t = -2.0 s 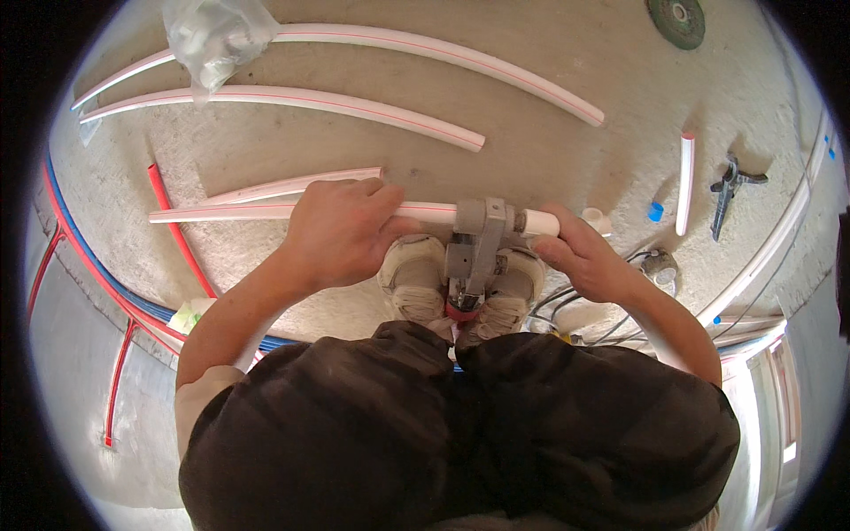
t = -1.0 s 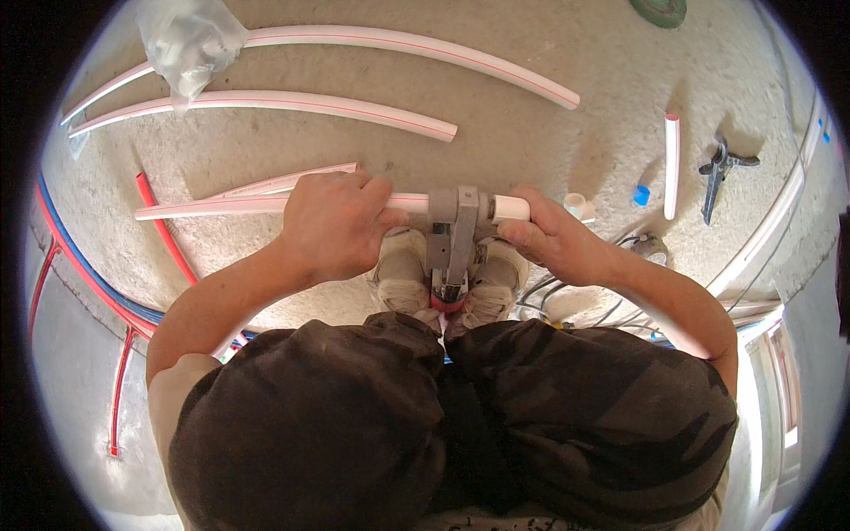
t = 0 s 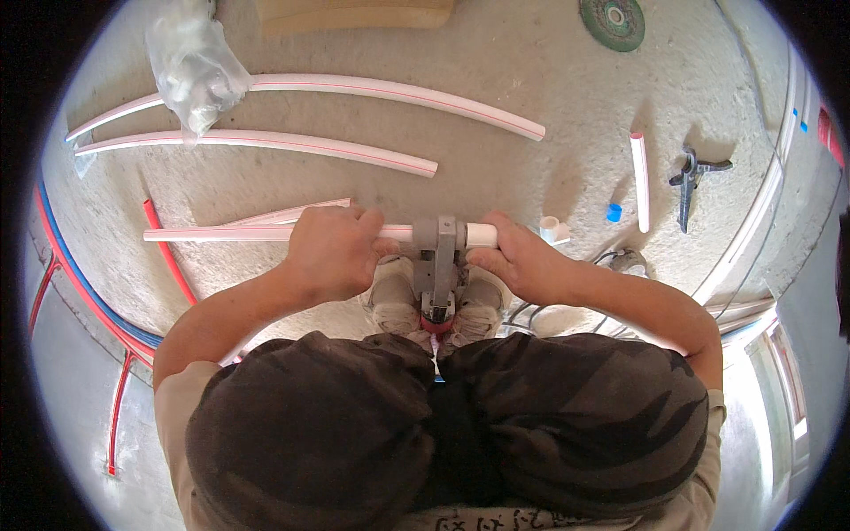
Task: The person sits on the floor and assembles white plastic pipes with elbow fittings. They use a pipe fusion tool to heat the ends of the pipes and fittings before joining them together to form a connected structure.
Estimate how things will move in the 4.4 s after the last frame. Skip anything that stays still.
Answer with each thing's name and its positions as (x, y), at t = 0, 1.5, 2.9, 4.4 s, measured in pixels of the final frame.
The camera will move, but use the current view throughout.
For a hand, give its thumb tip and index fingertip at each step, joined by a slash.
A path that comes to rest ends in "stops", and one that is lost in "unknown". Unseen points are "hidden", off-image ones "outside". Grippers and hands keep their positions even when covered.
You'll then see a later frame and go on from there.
longer white pipe with red stripe: (274, 234) (259, 231) (219, 276) (277, 341)
white elbow fitting: (482, 236) (492, 226) (490, 236) (526, 332)
left hand: (385, 248)/(361, 236) (388, 240)/(379, 227) (310, 238)/(292, 240) (455, 355)/(414, 343)
right hand: (470, 255)/(477, 234) (476, 248)/(479, 231) (489, 244)/(485, 243) (509, 356)/(508, 312)

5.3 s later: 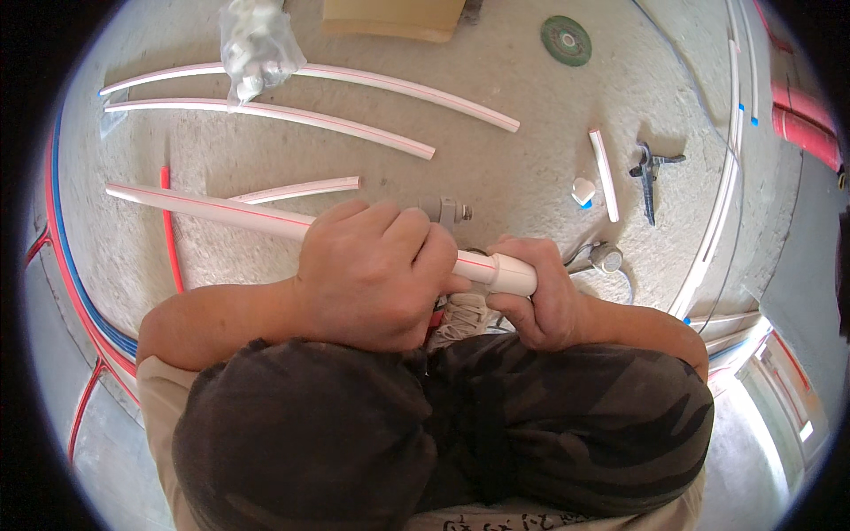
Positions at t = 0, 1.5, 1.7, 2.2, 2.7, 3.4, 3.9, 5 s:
longer white pipe with red stripe: (290, 224) (170, 231) (156, 297) (159, 307) (186, 123) (472, 16) outside (482, 57)
white elbow fitting: (514, 276) (493, 294) (492, 315) (497, 318) (498, 267) (501, 305) (474, 290) (468, 291)
right hand: (484, 306)/(493, 254) (439, 317)/(463, 252) (435, 334)/(473, 274) (438, 336)/(479, 280) (457, 300)/(472, 241) (531, 307)/(479, 266) (500, 290)/(454, 260) (429, 323)/(448, 303)

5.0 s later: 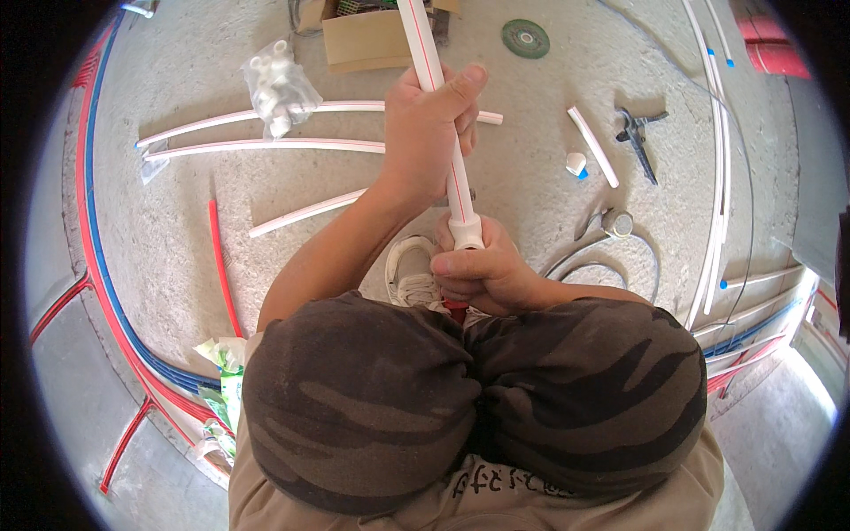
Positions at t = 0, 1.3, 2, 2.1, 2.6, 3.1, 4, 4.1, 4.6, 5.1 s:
longer white pipe with red stripe: (425, 60) (335, 57) (283, 50) (266, 49) (258, 52) (231, 201) (293, 103) (287, 97) outside outside
white elbow fitting: (466, 236) (453, 266) (473, 305) (476, 315) (449, 227) (470, 201) (485, 189) (493, 190) (550, 122) (553, 95)
left hand: (477, 67)/(457, 93) (430, 113)/(409, 129) outside/(357, 80) (323, 8)/(350, 101) (292, 7)/(326, 76) (196, 192)/(292, 210) (271, 71)/(305, 117) (274, 62)/(311, 108) (422, 88)/(410, 78) (355, 190)/(356, 177)
right hand: (437, 266)/(453, 251) (479, 236)/(432, 257) (499, 244)/(432, 326) (505, 255)/(435, 333) (454, 234)/(433, 224) (451, 230)/(451, 179) (506, 166)/(457, 170) (513, 168)/(462, 171) (554, 105)/(537, 108) (562, 79)/(562, 91)

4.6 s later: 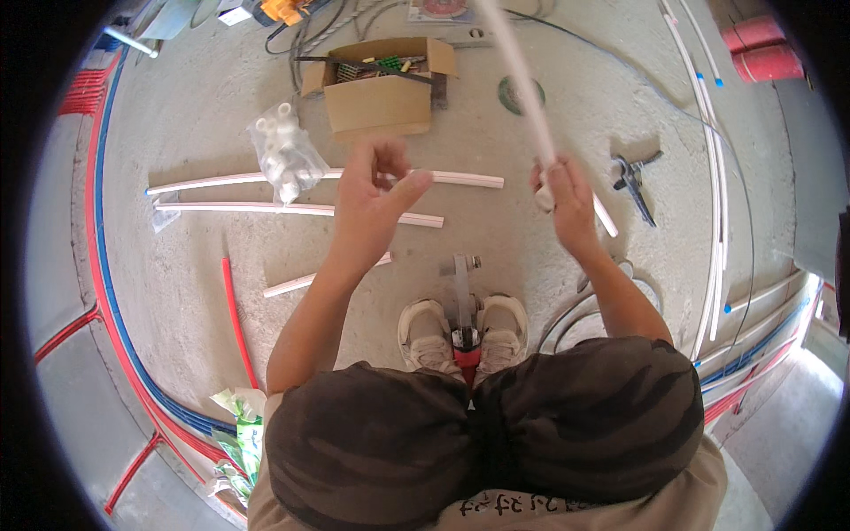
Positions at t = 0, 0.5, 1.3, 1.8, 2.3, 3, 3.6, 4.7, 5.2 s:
longer white pipe with red stripe: (511, 60) (568, 45) (568, 86) stops
white elbow fitting: (546, 195) (552, 152) (563, 158) stops
shorter white pipe with red stripe: (316, 277) (316, 277) (342, 265) (348, 267) (345, 250) (402, 199) (407, 254) (364, 278) (361, 257)
white elbow fitting: (574, 219) (574, 219) (576, 214) (528, 227) (525, 228) (516, 240) hidden (493, 261) (483, 257)
left hand: (423, 171)/(411, 159) (365, 256)/(366, 243) (362, 259)/(373, 236) (412, 248)/(411, 224) (404, 216)/(398, 206) (297, 183)/(306, 175) (394, 231)/(383, 224) (403, 287)/(396, 279) (411, 282)/(400, 276)
right hand: (550, 168)/(534, 171) (557, 132)/(558, 142) (576, 226)/(578, 200) (538, 213)/(532, 212) (523, 187)/(512, 192) (486, 203)/(484, 180) (465, 256)/(465, 210) (505, 261)/(491, 272) (491, 263)/(485, 280)

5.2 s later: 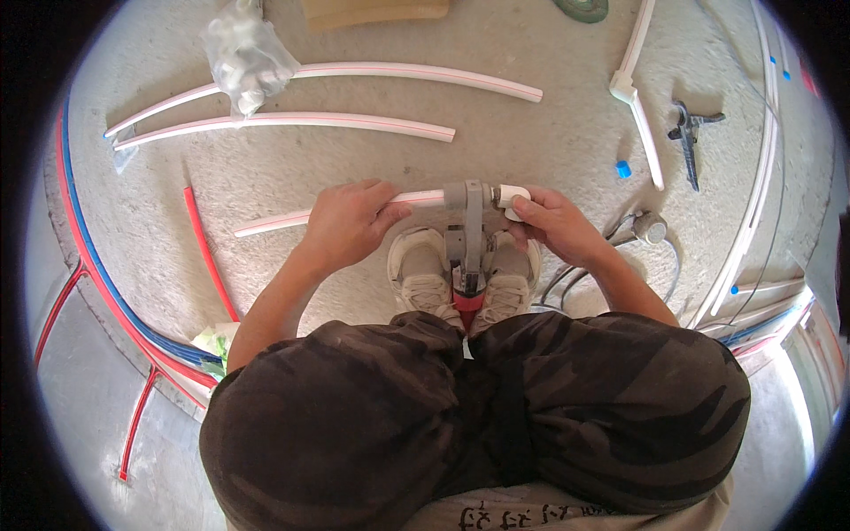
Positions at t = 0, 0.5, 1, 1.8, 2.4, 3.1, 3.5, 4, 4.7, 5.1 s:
shorter white pipe with red stripe: (337, 211) (308, 184) (313, 199) (342, 209) (344, 208) (345, 207) (346, 207) (344, 206) (341, 201) (343, 197)
white elbow fitting: (513, 200) (555, 176) (542, 190) (519, 202) (513, 202) (509, 206) (507, 207) (509, 206) (508, 194) (509, 190)
left hand: (408, 210)/(395, 200) (355, 200)/(356, 175) (387, 212)/(388, 172) (413, 216)/(402, 203) (412, 218)/(401, 208) (420, 218)/(410, 210) (423, 220)/(409, 212) (425, 219)/(411, 211) (428, 205)/(411, 199) (433, 201)/(415, 195)
right hand: (514, 197)/(502, 213) (559, 177)/(541, 189) (543, 192)/(530, 200) (517, 217)/(513, 206) (508, 219)/(508, 210) (503, 224)/(504, 211) (499, 224)/(505, 211) (500, 224)/(506, 208) (498, 209)/(501, 201) (500, 206)/(503, 202)

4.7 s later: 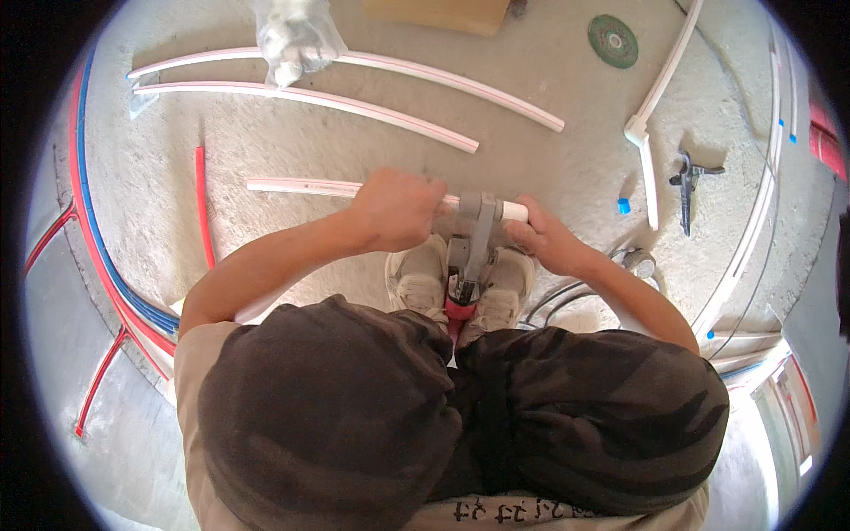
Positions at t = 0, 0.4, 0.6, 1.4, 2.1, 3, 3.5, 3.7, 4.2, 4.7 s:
shorter white pipe with red stripe: (356, 190) (358, 186) (359, 185) (359, 185) (356, 188) (363, 201) (384, 221) (377, 222) (378, 222) (365, 220)
white elbow fitting: (515, 212) (517, 209) (517, 209) (518, 210) (518, 213) (570, 220) (557, 267) (556, 269) (548, 272) (543, 271)
left hand: (440, 209)/(424, 201) (444, 206)/(427, 198) (446, 205)/(430, 198) (448, 207)/(433, 196) (436, 210)/(411, 203) (434, 227)/(419, 206) (496, 267)/(473, 238) (491, 273)/(470, 244) (485, 275)/(463, 247) (477, 276)/(466, 255)
right hand: (505, 224)/(507, 219) (507, 222)/(508, 219) (507, 221)/(510, 218) (508, 222)/(511, 220) (512, 224)/(510, 216) (566, 229)/(559, 225) (535, 292)/(545, 247) (531, 296)/(541, 248) (521, 299)/(535, 250) (513, 299)/(529, 250)

